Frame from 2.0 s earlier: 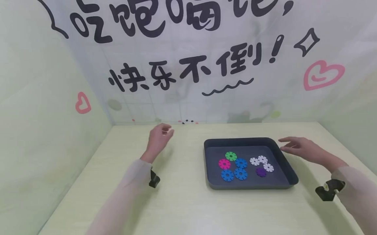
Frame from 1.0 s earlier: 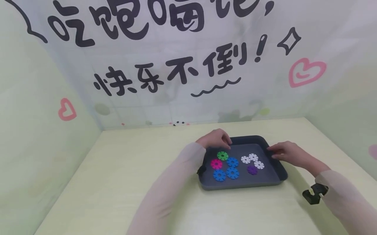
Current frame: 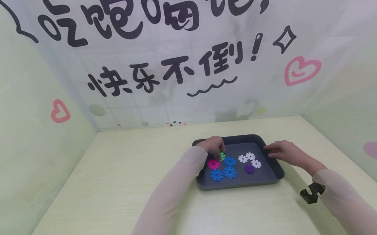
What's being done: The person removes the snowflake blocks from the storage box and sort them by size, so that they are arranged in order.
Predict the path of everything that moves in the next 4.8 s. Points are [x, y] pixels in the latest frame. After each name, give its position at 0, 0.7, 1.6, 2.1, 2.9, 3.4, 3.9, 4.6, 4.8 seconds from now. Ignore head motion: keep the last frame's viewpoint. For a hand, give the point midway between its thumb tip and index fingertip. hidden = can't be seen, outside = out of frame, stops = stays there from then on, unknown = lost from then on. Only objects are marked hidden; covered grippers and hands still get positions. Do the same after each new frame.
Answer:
green snowflake block: [221, 156] [205, 146] [181, 168] stops
blue snowflake block: [230, 162] [230, 162] [230, 162] [230, 162] [230, 162] [231, 162] [231, 161] [223, 155] [214, 153]
left hand: [224, 156] [209, 143] [183, 165] [183, 166] [226, 154] [233, 160] [233, 161] [224, 153] [216, 149]

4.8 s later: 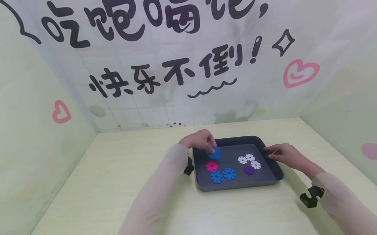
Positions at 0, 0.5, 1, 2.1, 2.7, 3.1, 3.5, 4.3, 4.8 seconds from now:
blue snowflake block: [214, 153] [188, 152] [168, 170] stops
left hand: [216, 150] [190, 151] [170, 167] [169, 168] [200, 159] [225, 163] [234, 170] [233, 173] [230, 166]

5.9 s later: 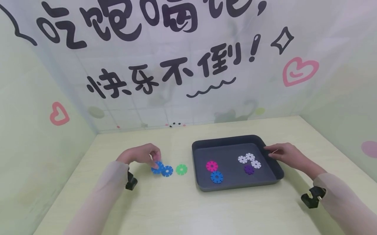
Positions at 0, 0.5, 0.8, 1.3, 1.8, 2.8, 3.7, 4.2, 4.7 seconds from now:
blue snowflake block: [157, 168] [152, 171] stops
pink snowflake block: [212, 166] [212, 166] [212, 166] [212, 166] [212, 166] [212, 166] [213, 167] [212, 167] [203, 159]
left hand: [158, 167] [153, 170] [152, 171] [152, 171] [164, 164] [219, 163] [215, 166] [215, 165] [206, 158]

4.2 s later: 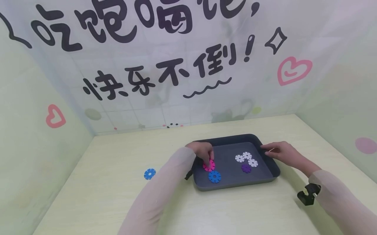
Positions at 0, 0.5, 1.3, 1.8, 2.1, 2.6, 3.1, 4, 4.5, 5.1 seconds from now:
pink snowflake block: [209, 166] [200, 159] [140, 170] [135, 175] stops
left hand: [212, 164] [203, 158] [142, 169] [136, 173] [136, 175] [147, 167] [191, 168] [218, 177] [217, 178] [215, 172]

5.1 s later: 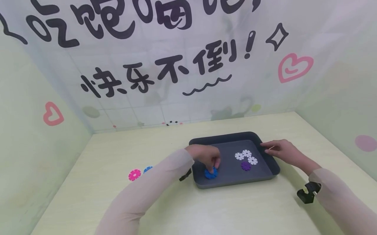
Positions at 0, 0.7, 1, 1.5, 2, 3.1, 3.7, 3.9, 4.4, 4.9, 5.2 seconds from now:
blue snowflake block: [211, 172] [174, 161] [150, 163] [121, 175] stops
left hand: [215, 171] [176, 159] [152, 162] [122, 173] [120, 176] [133, 167] [189, 158] [203, 156] [230, 152] [239, 153] [240, 155]

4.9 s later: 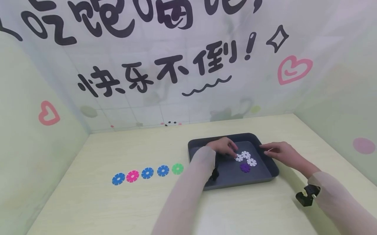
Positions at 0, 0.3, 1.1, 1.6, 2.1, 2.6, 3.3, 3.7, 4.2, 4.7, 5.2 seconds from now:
small white snowflake block: [239, 157] [239, 157] [237, 157] [221, 150] [184, 150] [134, 160] [103, 179] [104, 180] [104, 180] [105, 181] hidden
left hand: [238, 155] [240, 156] [239, 157] [221, 149] [183, 149] [132, 159] [103, 179] [103, 180] [103, 180] [119, 170] [169, 162]

